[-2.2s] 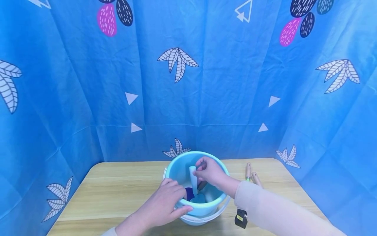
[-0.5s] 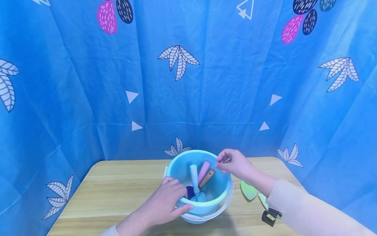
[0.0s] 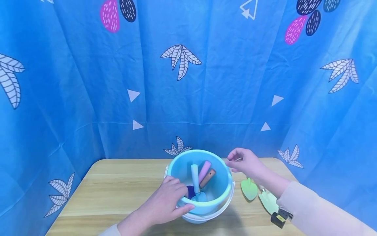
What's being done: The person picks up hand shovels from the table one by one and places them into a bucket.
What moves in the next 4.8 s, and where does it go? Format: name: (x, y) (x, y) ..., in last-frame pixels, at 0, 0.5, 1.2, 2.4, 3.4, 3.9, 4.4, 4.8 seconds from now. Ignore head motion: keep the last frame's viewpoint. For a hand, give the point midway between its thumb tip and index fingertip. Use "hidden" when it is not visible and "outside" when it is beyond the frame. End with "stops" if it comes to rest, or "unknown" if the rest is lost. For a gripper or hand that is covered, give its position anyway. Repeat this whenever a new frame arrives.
right hand: (225, 163) (236, 160) (245, 162) (254, 169) (257, 175) unknown

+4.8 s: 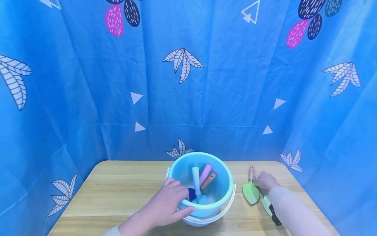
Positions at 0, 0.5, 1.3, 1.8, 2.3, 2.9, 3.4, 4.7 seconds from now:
pale green shovel with wooden handle: (265, 198) (265, 198) (268, 197) (270, 193) (269, 190) (269, 187) (268, 184) (269, 174)
right hand: (256, 182) (256, 181) (258, 178) (261, 174) (261, 169) (263, 168) (264, 166) (265, 154)

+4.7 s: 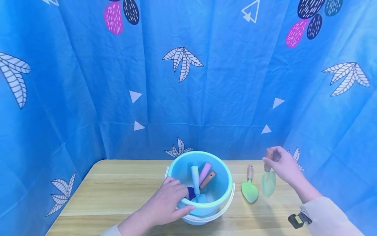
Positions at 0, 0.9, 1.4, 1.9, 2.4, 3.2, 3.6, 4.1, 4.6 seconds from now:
pale green shovel with wooden handle: (269, 172) (266, 164) (262, 161) (257, 159) (250, 156) (237, 156) (229, 159) (224, 165) (220, 171)
right hand: (264, 153) (261, 146) (258, 144) (254, 142) (248, 138) (236, 138) (228, 142) (222, 149) (217, 156)

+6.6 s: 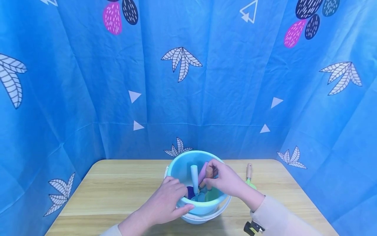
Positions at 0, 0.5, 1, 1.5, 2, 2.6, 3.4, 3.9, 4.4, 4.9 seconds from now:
right hand: (204, 178) (203, 181) (200, 183) (201, 186) (201, 186) (200, 183) (203, 177) (202, 175) (202, 173) (203, 169)

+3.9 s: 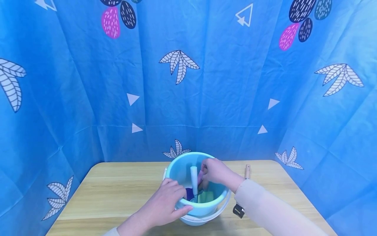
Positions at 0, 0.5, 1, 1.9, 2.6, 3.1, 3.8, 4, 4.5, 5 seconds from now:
right hand: (201, 176) (201, 174) (202, 170) (202, 169) (207, 165) (215, 163) (222, 161) (227, 160) (234, 159) (240, 161)

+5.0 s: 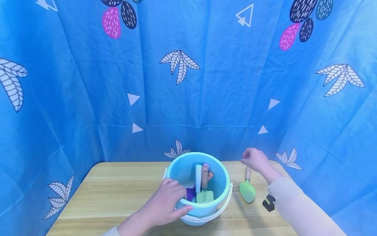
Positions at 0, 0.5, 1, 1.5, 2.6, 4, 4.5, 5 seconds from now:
right hand: (241, 160) (245, 161) (248, 165) (248, 170) (246, 173) (245, 174) (244, 171) (245, 170)

